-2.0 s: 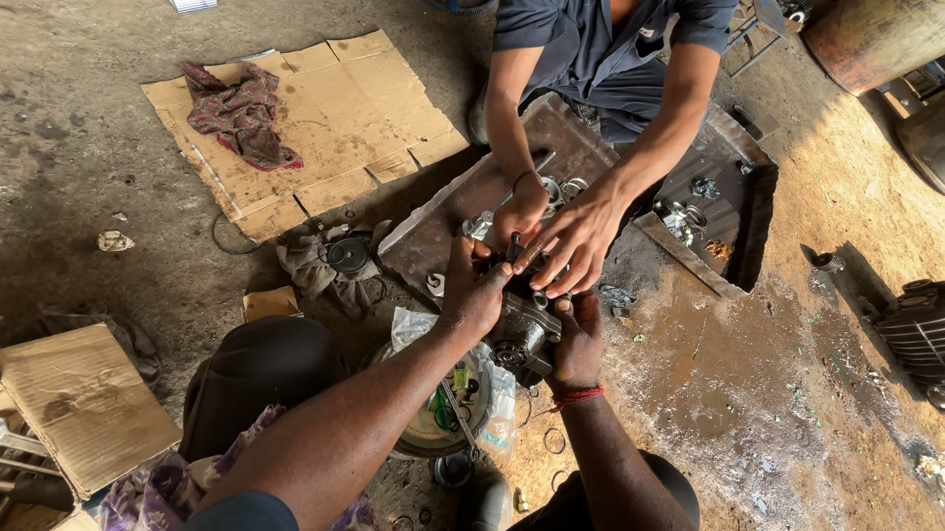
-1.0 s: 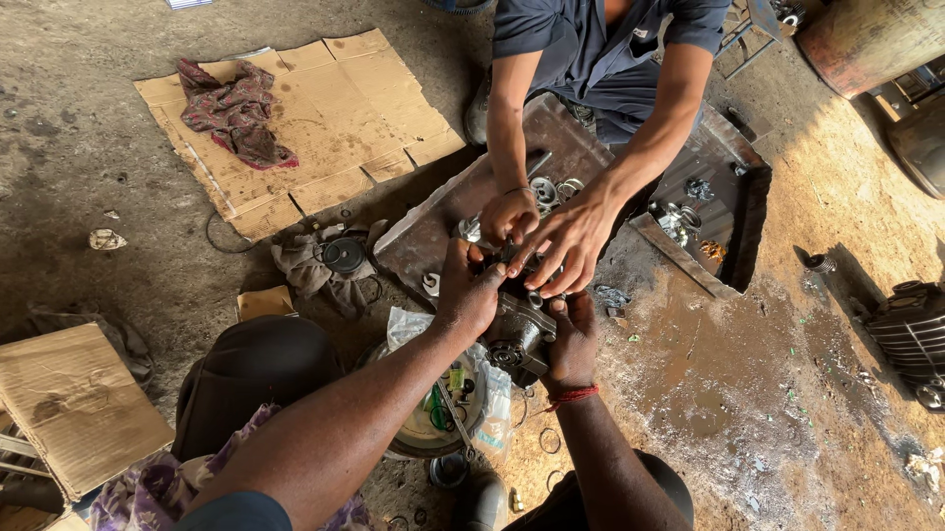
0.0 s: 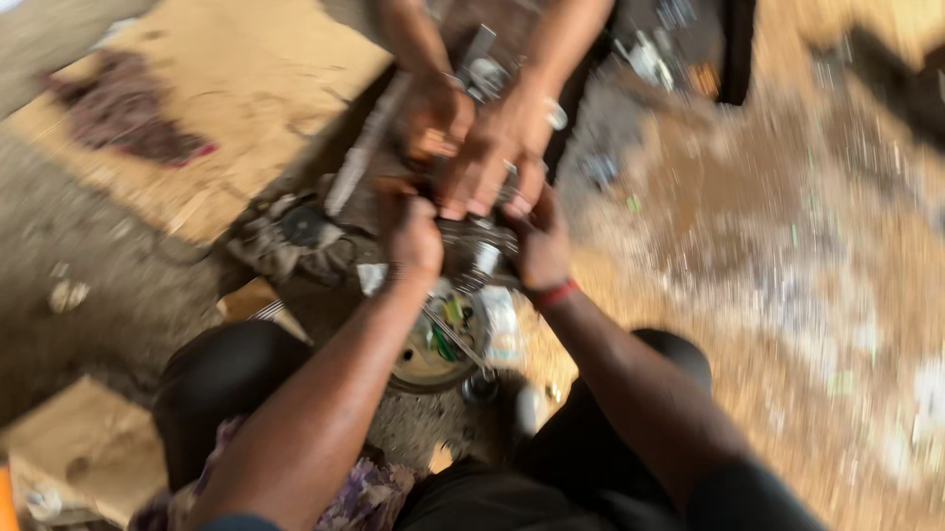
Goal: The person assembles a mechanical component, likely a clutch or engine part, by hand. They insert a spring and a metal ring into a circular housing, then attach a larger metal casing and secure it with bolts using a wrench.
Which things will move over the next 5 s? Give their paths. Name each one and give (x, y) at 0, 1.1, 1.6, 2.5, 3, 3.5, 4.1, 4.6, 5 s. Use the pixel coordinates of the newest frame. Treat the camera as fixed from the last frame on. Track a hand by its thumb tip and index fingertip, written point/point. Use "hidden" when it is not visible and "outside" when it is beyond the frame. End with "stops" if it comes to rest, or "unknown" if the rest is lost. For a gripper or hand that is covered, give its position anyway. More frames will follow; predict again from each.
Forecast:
left hand: (422, 201)/(415, 192) (403, 179)/(402, 180) (403, 183)/(404, 191) (405, 184)/(413, 199) (407, 186)/(415, 201) (409, 182)/(417, 198) stops
right hand: (507, 204)/(516, 176) (511, 211)/(516, 190) (502, 212)/(503, 193) stops

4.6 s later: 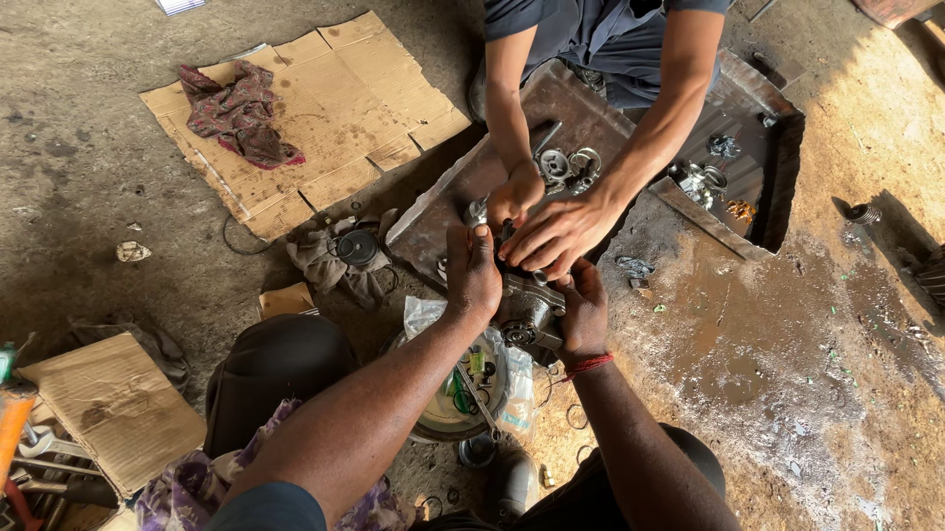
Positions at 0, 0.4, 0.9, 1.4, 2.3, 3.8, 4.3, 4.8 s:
left hand: (482, 227)/(481, 241) (484, 228)/(483, 242) (484, 228)/(484, 241) (487, 226)/(485, 241) (485, 226)/(484, 241) (488, 226)/(487, 241) (498, 238)/(487, 241) (495, 246)/(485, 244)

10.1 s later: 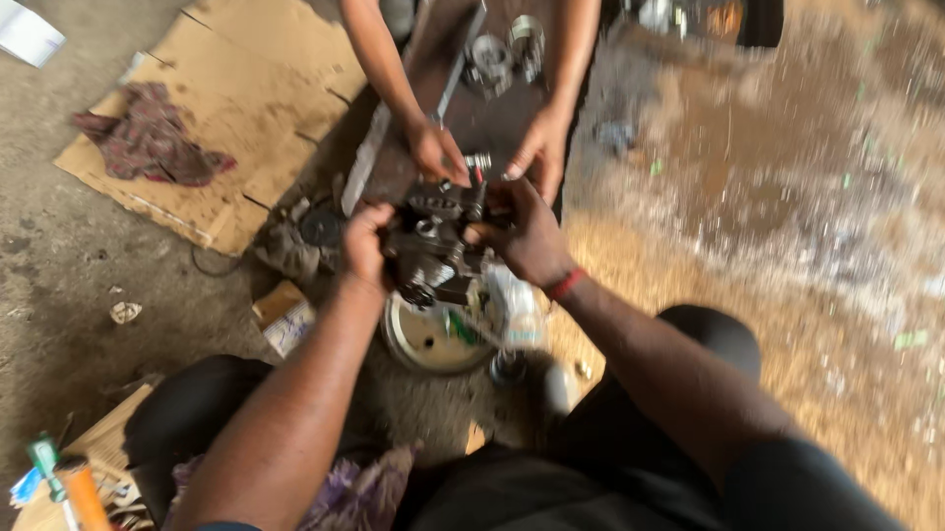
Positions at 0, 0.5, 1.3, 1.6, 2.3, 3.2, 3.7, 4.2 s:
dark metal pump housing: (433, 248) (416, 295) (440, 316) (434, 304) (416, 317) (393, 298) (401, 308) (411, 305)
long steel combination wrench: (484, 333) (484, 333) (545, 285) (543, 265) (557, 283) (448, 307) stops
left hand: (381, 203)/(395, 194) (395, 245)/(407, 252) (448, 302)/(424, 275) (444, 351)/(425, 269) (409, 338)/(419, 272) (422, 337)/(375, 273) (418, 347)/(381, 280) (417, 347)/(384, 283)
right hand: (467, 229)/(482, 190) (446, 235)/(452, 210) (546, 239)/(549, 233) (551, 276)/(547, 271) (547, 294)/(536, 283) (437, 260)/(438, 253) (465, 122)/(430, 135) (464, 297)/(456, 291)

